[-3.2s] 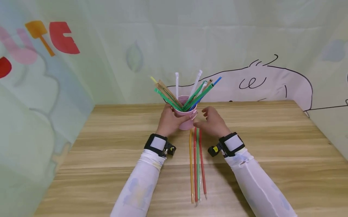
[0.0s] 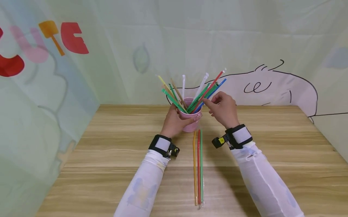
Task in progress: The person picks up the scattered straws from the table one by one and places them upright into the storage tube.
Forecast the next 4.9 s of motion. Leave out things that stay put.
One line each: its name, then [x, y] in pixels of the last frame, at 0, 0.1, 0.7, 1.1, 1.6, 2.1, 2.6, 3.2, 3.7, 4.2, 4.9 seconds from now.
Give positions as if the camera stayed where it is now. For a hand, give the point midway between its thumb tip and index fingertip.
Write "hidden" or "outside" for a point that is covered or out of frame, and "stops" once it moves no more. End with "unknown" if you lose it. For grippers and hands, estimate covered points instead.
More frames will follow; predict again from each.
orange straw: [195, 168] [195, 168] [195, 168] [195, 168] [195, 168] [192, 167] [175, 172] [174, 115] [166, 91] [171, 98] [174, 103]
left hand: [183, 109] [183, 109] [181, 110] [182, 110] [174, 124] [185, 145] [176, 155] [167, 111] [157, 88] [164, 97] [170, 106]
right hand: [200, 102] [201, 101] [186, 107] [180, 108] stops

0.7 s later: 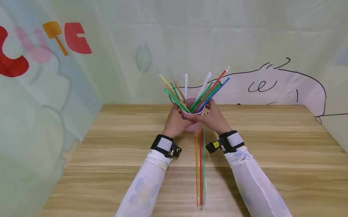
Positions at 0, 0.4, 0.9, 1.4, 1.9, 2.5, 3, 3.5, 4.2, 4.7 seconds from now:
orange straw: [197, 168] [197, 168] [197, 168] [194, 168] [177, 172] [176, 115] [167, 91] [173, 97] [177, 102] [178, 102]
left hand: [184, 110] [184, 110] [177, 124] [187, 145] [178, 155] [169, 111] [159, 88] [166, 97] [172, 105] [184, 109]

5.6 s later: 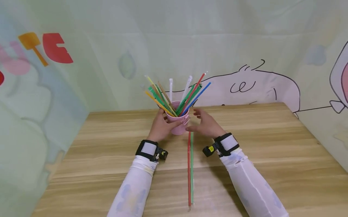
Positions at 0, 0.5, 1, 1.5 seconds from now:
green straw in clear wrapper: [192, 168] [192, 168] [200, 165] [206, 159]
right hand: [183, 119] [188, 146] [191, 150] [194, 145]

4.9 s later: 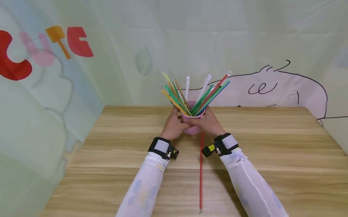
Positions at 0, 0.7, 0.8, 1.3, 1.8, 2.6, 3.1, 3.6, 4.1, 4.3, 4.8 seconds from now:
red straw: [201, 170] [201, 170] [201, 170] [201, 170] [191, 168] [167, 160] [168, 110] [158, 87] [165, 94] [170, 98] [175, 103]
left hand: [182, 113] [181, 115] [179, 117] [191, 151] [190, 151] [167, 147] [162, 107] [152, 86] [160, 94] [164, 97] [171, 104]

